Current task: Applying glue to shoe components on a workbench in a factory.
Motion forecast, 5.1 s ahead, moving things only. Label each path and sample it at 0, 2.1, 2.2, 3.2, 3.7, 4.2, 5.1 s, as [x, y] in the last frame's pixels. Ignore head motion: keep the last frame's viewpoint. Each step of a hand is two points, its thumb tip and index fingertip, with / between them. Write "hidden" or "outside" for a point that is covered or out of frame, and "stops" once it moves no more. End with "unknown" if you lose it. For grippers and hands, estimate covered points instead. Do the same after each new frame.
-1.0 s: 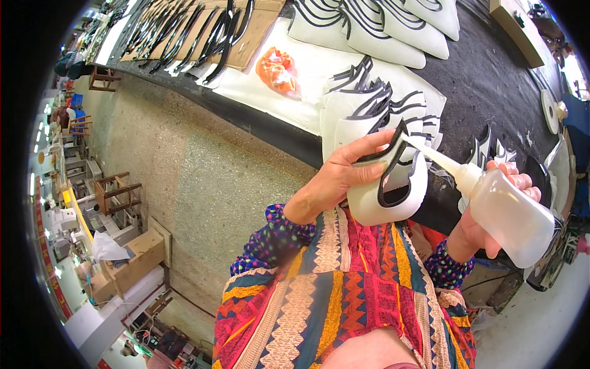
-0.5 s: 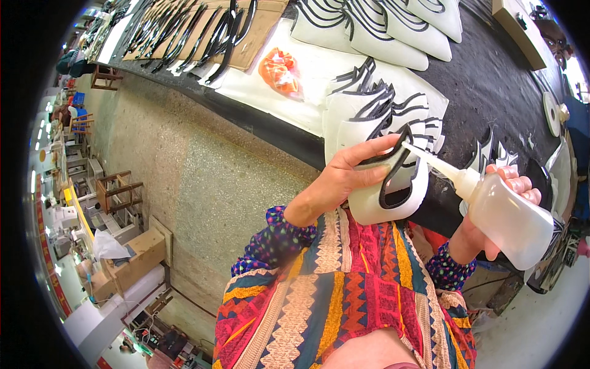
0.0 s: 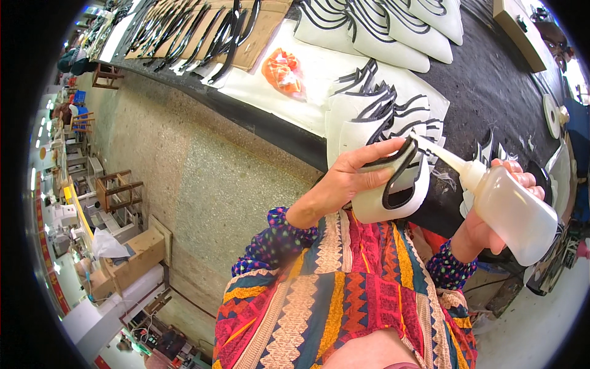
translucent glue squeeze bottle: [507, 209] [501, 214] [501, 213] [509, 210] [504, 213] [506, 211] [518, 164]
white shoe upper with black trim: [386, 189] [381, 192] [381, 192] [381, 193] [382, 193] [383, 194] [395, 133]
left hand: [374, 156]/[370, 136] [383, 162]/[390, 128] [383, 163]/[389, 128] [383, 172]/[394, 141] [388, 177]/[400, 146] [385, 178]/[394, 149] [403, 124]/[415, 97]
right hand: [504, 228]/[502, 186] [480, 267]/[523, 191] [479, 268]/[524, 191] [477, 279]/[518, 201] [481, 270]/[521, 193] [485, 264]/[528, 187] [502, 243]/[543, 169]

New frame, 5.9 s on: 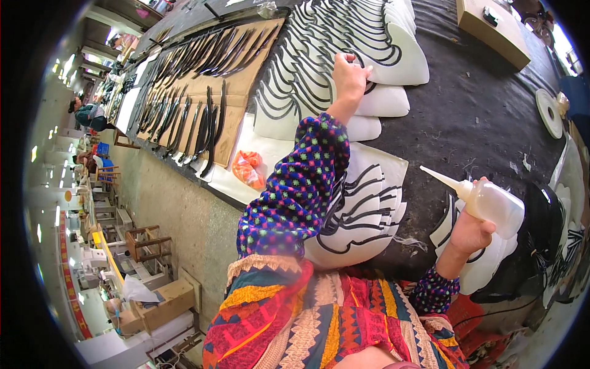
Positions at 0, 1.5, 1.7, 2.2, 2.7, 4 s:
translucent glue squeeze bottle: [491, 206] [488, 248] [488, 251] [488, 254] [497, 235] [503, 243]
white shoe upper with black trim: [398, 63] [397, 86] stops
white shoe upper with black trim: [346, 242] [337, 257] [331, 258] [351, 239] [357, 244] [378, 233]
left hand: [380, 169]/[389, 140] [355, 261]/[360, 232] [356, 258]/[362, 229] [367, 252]/[374, 223] [354, 268]/[367, 242] [372, 135]/[360, 127]
right hand: [488, 260]/[526, 179] [462, 321]/[490, 238] [461, 318]/[495, 232] [465, 318]/[506, 233] [472, 266]/[489, 216] [479, 286]/[489, 244]

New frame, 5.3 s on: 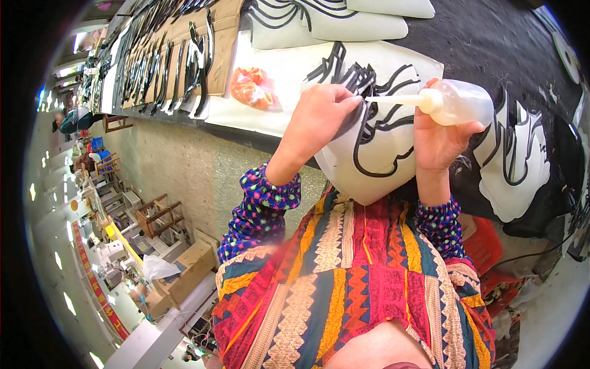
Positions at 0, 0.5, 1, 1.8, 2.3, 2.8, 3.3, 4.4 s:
left hand: [342, 163]/[308, 134] [365, 119]/[349, 86] [373, 142]/[369, 124] [384, 181]/[392, 144] [383, 175]/[389, 142] [360, 126]/[356, 117] [358, 114]/[352, 111] [349, 117]/[345, 116]
right hand: [532, 228]/[532, 176] [526, 233]/[527, 183] [518, 213]/[514, 164] [480, 260]/[517, 185] [497, 252]/[527, 171] [494, 162]/[475, 116] [480, 142]/[458, 100] [476, 132]/[450, 88]

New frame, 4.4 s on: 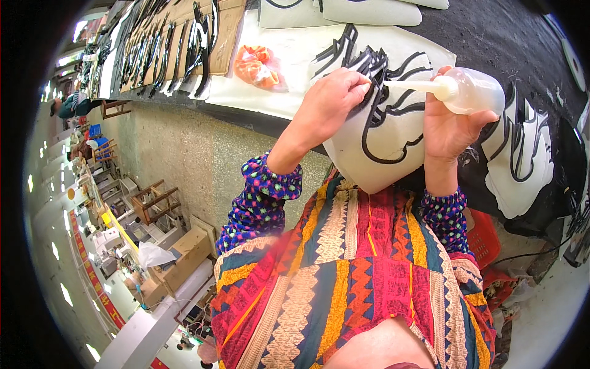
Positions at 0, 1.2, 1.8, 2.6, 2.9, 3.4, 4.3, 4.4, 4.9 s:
translucent glue squeeze bottle: [467, 91] hidden hidden [525, 179] [525, 177] [527, 170] [526, 164] stops
white shoe upper with black trim: [371, 148] [386, 152] [395, 161] [396, 166] [397, 166] [396, 167] [392, 168] stops
left hand: [353, 101]/[349, 101] [353, 94]/[354, 91] [356, 90]/[355, 85] [353, 90]/[353, 86] [354, 89]/[352, 84] [356, 87]/[351, 87] [305, 95]/[311, 96] [311, 109]/[312, 110] [385, 123]/[367, 113]

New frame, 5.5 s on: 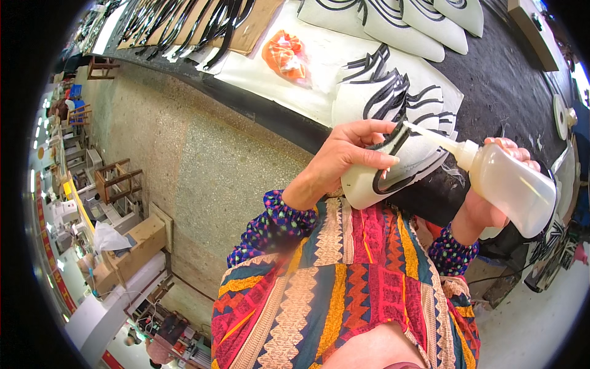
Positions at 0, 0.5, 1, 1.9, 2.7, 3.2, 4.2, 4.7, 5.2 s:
translucent glue squeeze bottle: [507, 185] [517, 181] [504, 187] [499, 187] [500, 162] [540, 158] [524, 144] [523, 143] [506, 159]
white shoe upper with black trim: [379, 175] [379, 176] [378, 180] [379, 179] [379, 171] [447, 23] [459, 4] [457, 22] [457, 22]
left hand: [391, 158]/[393, 134] [391, 163]/[398, 135] [394, 164]/[399, 137] [395, 160]/[401, 132] [393, 133]/[396, 103] [425, 92]/[427, 65] [425, 93]/[425, 64] [406, 116]/[409, 84] [400, 134]/[406, 102]
right hand: [488, 254]/[533, 175] [477, 256]/[527, 185] [484, 248]/[529, 179] [484, 240]/[523, 170] [509, 218]/[542, 155] [521, 196]/[551, 139] [536, 210]/[561, 138] [513, 216]/[545, 144] [507, 223]/[541, 143]

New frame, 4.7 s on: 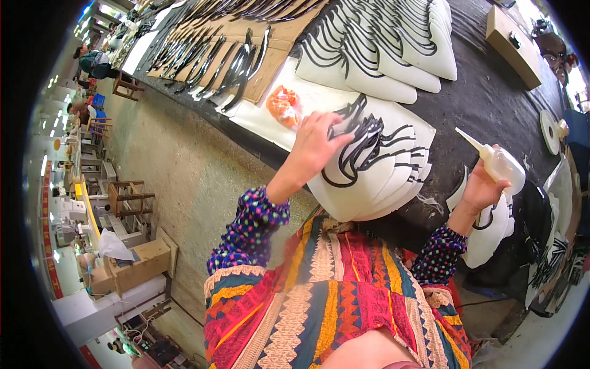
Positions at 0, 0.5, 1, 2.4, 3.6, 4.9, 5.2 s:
translucent glue squeeze bottle: [501, 167] [484, 184] [486, 220] [494, 232] [503, 227] [483, 228] [484, 227]
white shoe upper with black trim: [343, 186] [356, 187] [375, 229] [376, 235] [371, 234] stops
left hand: [391, 155]/[396, 127] [387, 171]/[394, 144] [391, 191]/[394, 160] [357, 78]/[349, 75] [351, 157]/[344, 144] [378, 214]/[381, 177] [380, 217]/[383, 178]
right hand: [495, 237]/[525, 163] [488, 244]/[519, 163] [489, 236]/[511, 167] [509, 234]/[500, 188] [506, 204]/[503, 175] [456, 285]/[495, 213] [456, 283]/[500, 216]

